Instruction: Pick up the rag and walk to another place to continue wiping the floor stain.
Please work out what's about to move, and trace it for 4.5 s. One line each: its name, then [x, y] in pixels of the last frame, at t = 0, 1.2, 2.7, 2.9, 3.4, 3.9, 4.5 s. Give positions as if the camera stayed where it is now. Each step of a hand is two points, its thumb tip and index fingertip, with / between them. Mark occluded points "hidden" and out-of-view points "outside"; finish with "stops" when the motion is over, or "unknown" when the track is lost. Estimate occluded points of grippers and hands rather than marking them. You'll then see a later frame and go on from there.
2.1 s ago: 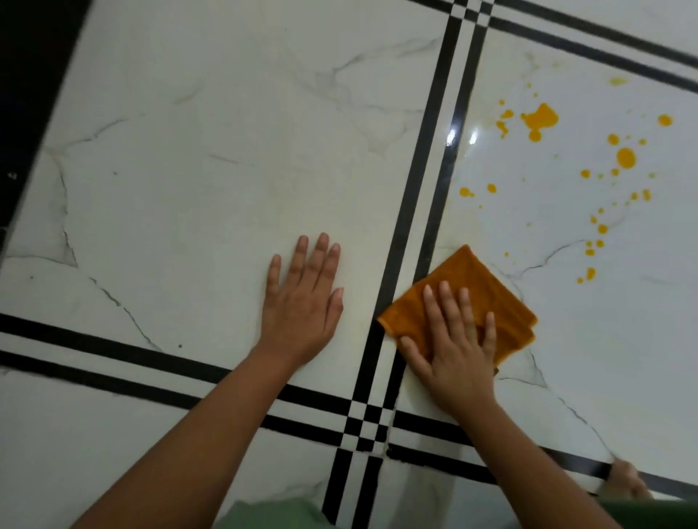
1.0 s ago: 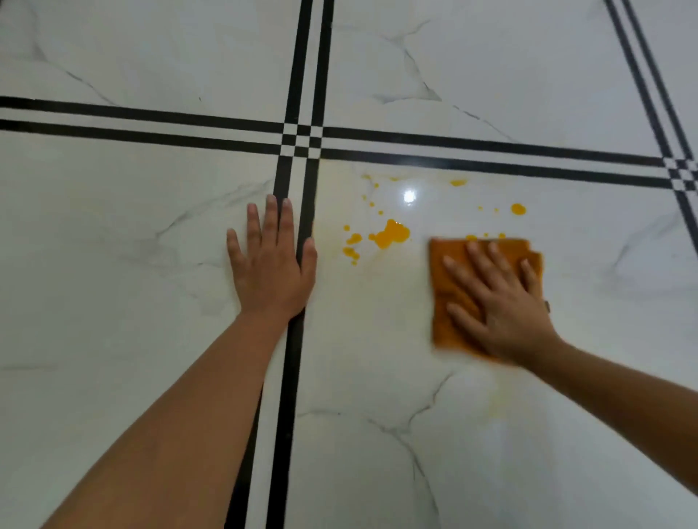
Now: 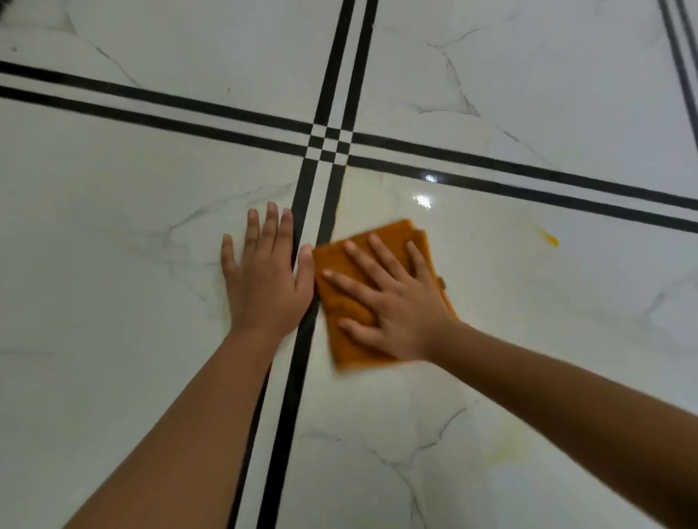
orange rag: [382, 294] [588, 414] [278, 212] [340, 191] [338, 203] [288, 361] [310, 385]
left hand: [306, 246]/[286, 208] [449, 295]/[429, 246] [179, 264]/[147, 228] [163, 273]/[132, 236] [200, 297]/[178, 251] [192, 362]/[166, 314] [212, 408]/[184, 357]
right hand: [342, 314]/[329, 260] [539, 418]/[532, 361] [227, 220]/[229, 169] [293, 193]/[302, 148] [284, 204]/[303, 158] [234, 395]/[225, 327] [270, 469]/[285, 398]

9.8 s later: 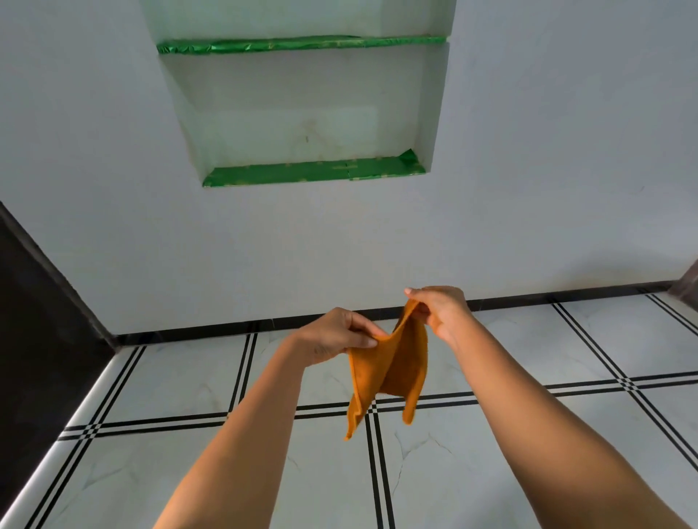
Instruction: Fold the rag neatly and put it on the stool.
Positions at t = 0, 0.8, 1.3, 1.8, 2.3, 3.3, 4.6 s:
orange rag: [388, 363] [385, 359] [353, 328] [374, 327] [384, 299] [371, 263] [367, 272]
left hand: [378, 341]/[386, 340] [361, 311]/[358, 303] [352, 271]/[350, 273] [372, 290]/[382, 308] [351, 274]/[335, 274] [351, 212]/[345, 215] [349, 244]/[342, 242]
right hand: [403, 292]/[414, 293] [400, 301]/[385, 304] [396, 295]/[403, 296] [400, 307]/[398, 313] [398, 281]/[410, 253] [397, 233]/[395, 230] [388, 270]/[393, 258]

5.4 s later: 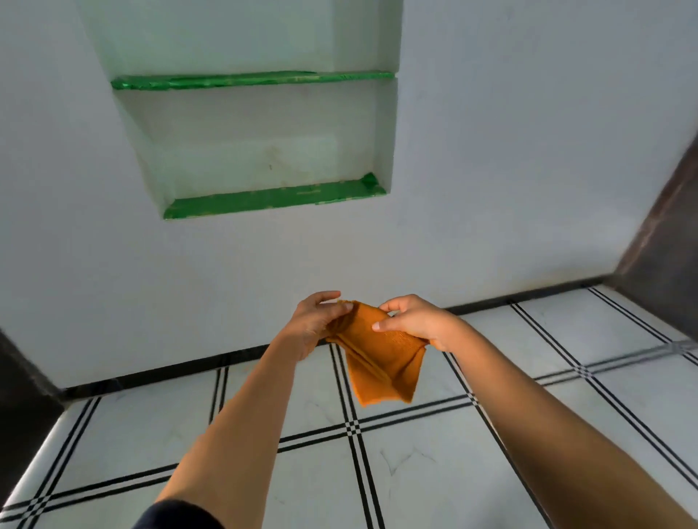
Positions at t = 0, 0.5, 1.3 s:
orange rag: [380, 352] [648, 407] outside
left hand: [353, 305]/[344, 294] [610, 363]/[598, 362] outside
right hand: [369, 326]/[371, 314] [662, 379]/[660, 372] outside

